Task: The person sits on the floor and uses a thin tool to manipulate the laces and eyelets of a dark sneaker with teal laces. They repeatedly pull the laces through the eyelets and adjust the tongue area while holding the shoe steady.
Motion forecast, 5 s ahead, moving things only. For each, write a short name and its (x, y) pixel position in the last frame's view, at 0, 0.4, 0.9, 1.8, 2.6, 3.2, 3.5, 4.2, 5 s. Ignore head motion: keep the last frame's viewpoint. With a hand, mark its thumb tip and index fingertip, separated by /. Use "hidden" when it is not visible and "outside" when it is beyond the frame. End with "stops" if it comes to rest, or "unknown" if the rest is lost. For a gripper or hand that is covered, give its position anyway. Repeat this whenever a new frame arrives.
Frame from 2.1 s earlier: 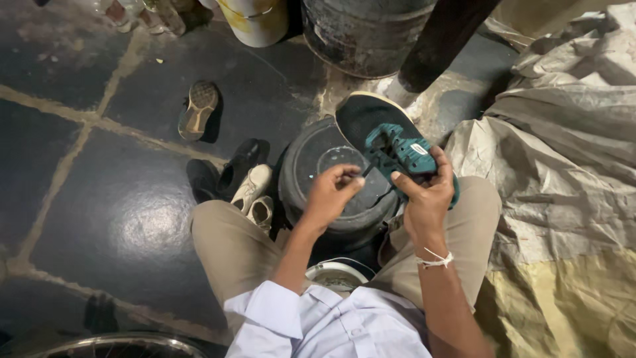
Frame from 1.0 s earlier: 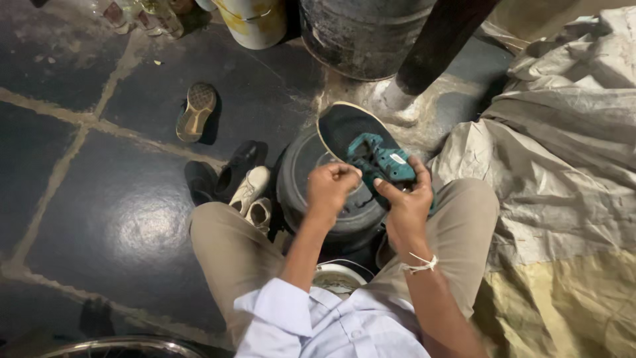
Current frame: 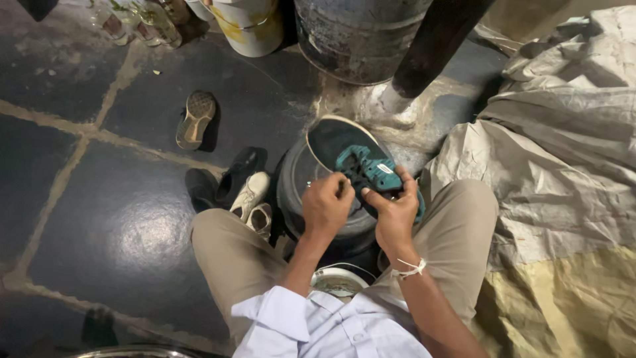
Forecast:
dark and teal sneaker: (361, 165) (364, 165) (337, 196) (332, 203) (332, 200) (337, 172) (338, 174) (324, 200) (325, 219)
black shoelace: (353, 174) (357, 178) (334, 196) (326, 206) (332, 203) (335, 171) (341, 173) (334, 199) (337, 220)
left hand: (346, 180)/(342, 179) (352, 186)/(352, 185) (328, 197)/(327, 198) (319, 209)/(317, 208) (332, 230)/(333, 231) (323, 191)/(321, 186) (337, 188)/(336, 179) (323, 177)/(327, 190) (332, 202)/(325, 206)
right hand: (366, 191)/(393, 166) (360, 194)/(396, 162) (345, 212)/(346, 204) (330, 206)/(332, 205) (346, 223)/(352, 210) (331, 218)/(360, 183) (332, 224)/(353, 188) (371, 197)/(372, 192) (348, 206)/(346, 201)

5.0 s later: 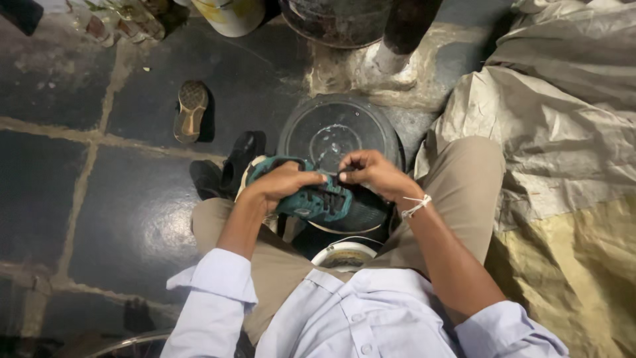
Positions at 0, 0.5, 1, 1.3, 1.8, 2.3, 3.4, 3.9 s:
dark and teal sneaker: (318, 196) (318, 195) (325, 194) (324, 194) (324, 194) (334, 205) (347, 214) (328, 188)
black shoelace: (332, 195) (335, 192) (339, 190) (341, 189) (343, 188) (345, 191) (356, 172) (365, 136)
left hand: (322, 178)/(317, 182) (324, 182)/(327, 184) (326, 166)/(328, 182) (332, 178)/(331, 178) (333, 180)/(332, 182) (330, 192)/(334, 191) (332, 195)/(342, 204) (308, 174)/(318, 178)
right hand: (342, 180)/(340, 175) (344, 168)/(343, 161) (346, 175)/(341, 161) (343, 169)/(342, 166) (347, 161)/(346, 158) (346, 165)/(349, 154) (365, 93)/(362, 87) (456, 76)/(466, 39)

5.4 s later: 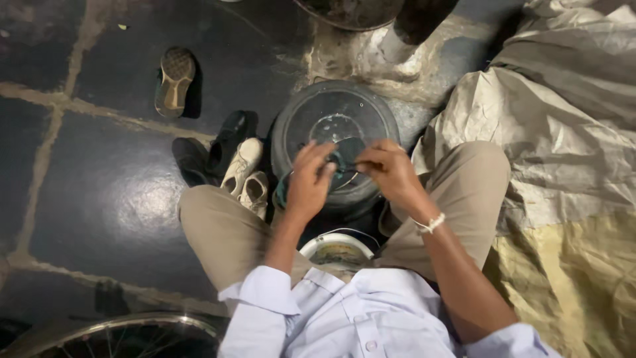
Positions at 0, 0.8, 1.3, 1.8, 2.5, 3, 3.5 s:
dark and teal sneaker: (323, 171) (329, 176) (332, 176) (333, 173) (337, 178) (335, 170) (340, 169)
black shoelace: (343, 166) (313, 160) (314, 178) (324, 176) (329, 177) (335, 180) (342, 181)
left hand: (331, 169)/(330, 152) (259, 134)/(269, 145) (290, 161)/(294, 150) (317, 179)/(318, 174) (322, 180)/(323, 179) (328, 180)/(318, 168) (337, 180)/(324, 167)
right hand: (361, 168)/(360, 159) (320, 193)/(328, 192) (355, 173)/(354, 168) (360, 178)/(353, 163) (353, 180)/(348, 167) (358, 165)/(345, 157) (347, 173)/(345, 174)

